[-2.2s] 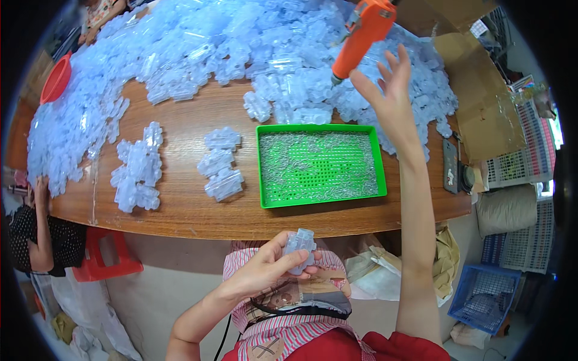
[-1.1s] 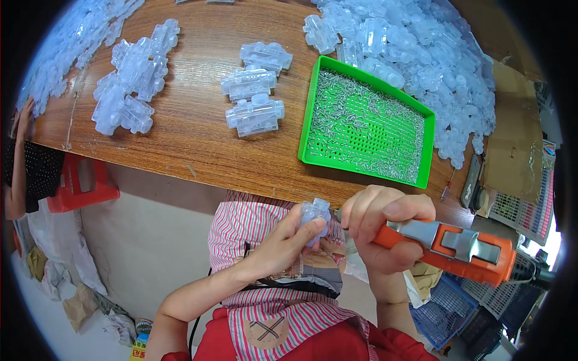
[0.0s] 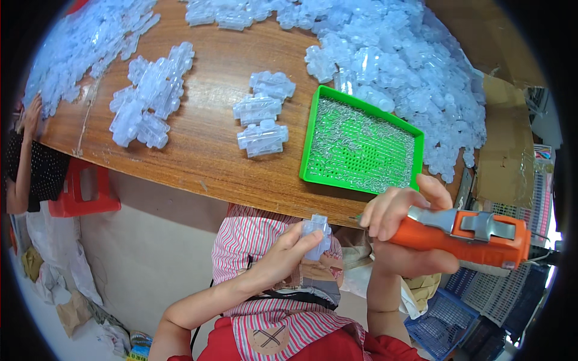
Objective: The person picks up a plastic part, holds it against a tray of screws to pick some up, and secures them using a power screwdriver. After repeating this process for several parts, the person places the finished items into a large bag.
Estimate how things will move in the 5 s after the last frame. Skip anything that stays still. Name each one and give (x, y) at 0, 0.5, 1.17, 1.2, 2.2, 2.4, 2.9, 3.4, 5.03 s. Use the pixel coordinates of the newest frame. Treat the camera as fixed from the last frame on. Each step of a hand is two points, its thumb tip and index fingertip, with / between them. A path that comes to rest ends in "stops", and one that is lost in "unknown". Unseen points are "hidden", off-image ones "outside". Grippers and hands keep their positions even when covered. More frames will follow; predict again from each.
orange power screwdriver: (452, 236) (442, 244) (409, 253) (408, 254) (449, 236) (457, 242) (426, 247) (407, 258) (489, 87)
translucent blue plastic part: (316, 236) (317, 228) (317, 227) (316, 227) (322, 228) (312, 232) (311, 230) (313, 229) (343, 205)
left hand: (319, 233)/(324, 229) (317, 234)/(310, 225) (319, 232)/(308, 223) (319, 232)/(307, 223) (320, 231)/(309, 223) (308, 239)/(308, 226) (318, 234)/(317, 225) (321, 234)/(317, 225) (333, 225)/(343, 181)
right hand: (454, 270)/(418, 174) (438, 262)/(389, 207) (356, 250)/(360, 223) (345, 244)/(361, 229) (457, 271)/(418, 199) (458, 276)/(424, 206) (416, 271)/(375, 210) (358, 264)/(357, 223) (347, 227)/(381, 179)

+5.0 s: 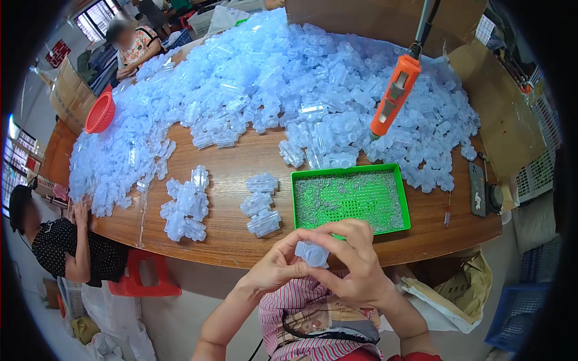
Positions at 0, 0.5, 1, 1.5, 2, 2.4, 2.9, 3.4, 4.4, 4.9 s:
translucent blue plastic part: (312, 254) (316, 250) (316, 246) (321, 245) (316, 244) (314, 249) (303, 220) (290, 217) (284, 223) (290, 230)
left hand: (311, 269)/(317, 237) (313, 257)/(315, 231) (313, 261)/(302, 231) (321, 269)/(295, 222) (306, 261)/(292, 230) (295, 257)/(292, 236) (285, 229)/(282, 220) (273, 231)/(266, 207) (280, 242)/(271, 206) (285, 244)/(277, 207)
right hand: (318, 268)/(323, 229) (313, 264)/(318, 239) (328, 248)/(329, 226) (342, 240)/(324, 227) (336, 248)/(328, 226) (330, 262)/(332, 237) outside (320, 280)/(341, 228) (307, 212)/(293, 220) (306, 240)/(302, 222)

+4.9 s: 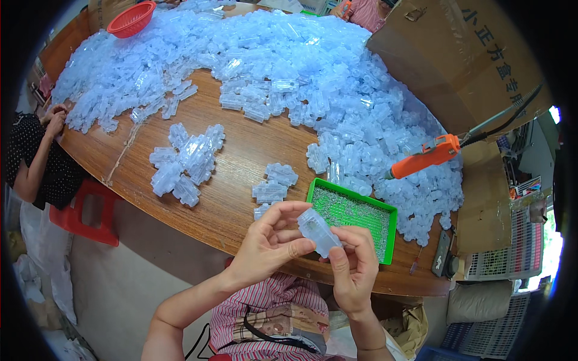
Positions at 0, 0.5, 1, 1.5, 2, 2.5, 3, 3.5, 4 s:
translucent blue plastic part: (319, 233) (322, 240) (330, 233) (348, 253) (304, 271) (385, 308) (402, 340) (396, 335) hidden
bunch of translucent blue plastic parts: (273, 190) (273, 190) (273, 190) (277, 194) (264, 195) (356, 267) (402, 308) (397, 310) (396, 309)
left hand: (310, 245)/(308, 206) (317, 249)/(317, 218) (309, 241)/(296, 198) (267, 230)/(282, 186) (270, 223)/(269, 190) (317, 258)/(367, 249) (395, 289)/(404, 302) (401, 301)/(403, 305) (398, 301)/(402, 303)
right hand: (334, 247)/(333, 229) (334, 249)/(334, 229) (349, 235)/(335, 224) (369, 244)/(349, 245) (316, 244)/(307, 243) (392, 290)/(401, 261) (405, 319)/(408, 302) (400, 324)/(403, 323) (399, 319)/(399, 315)

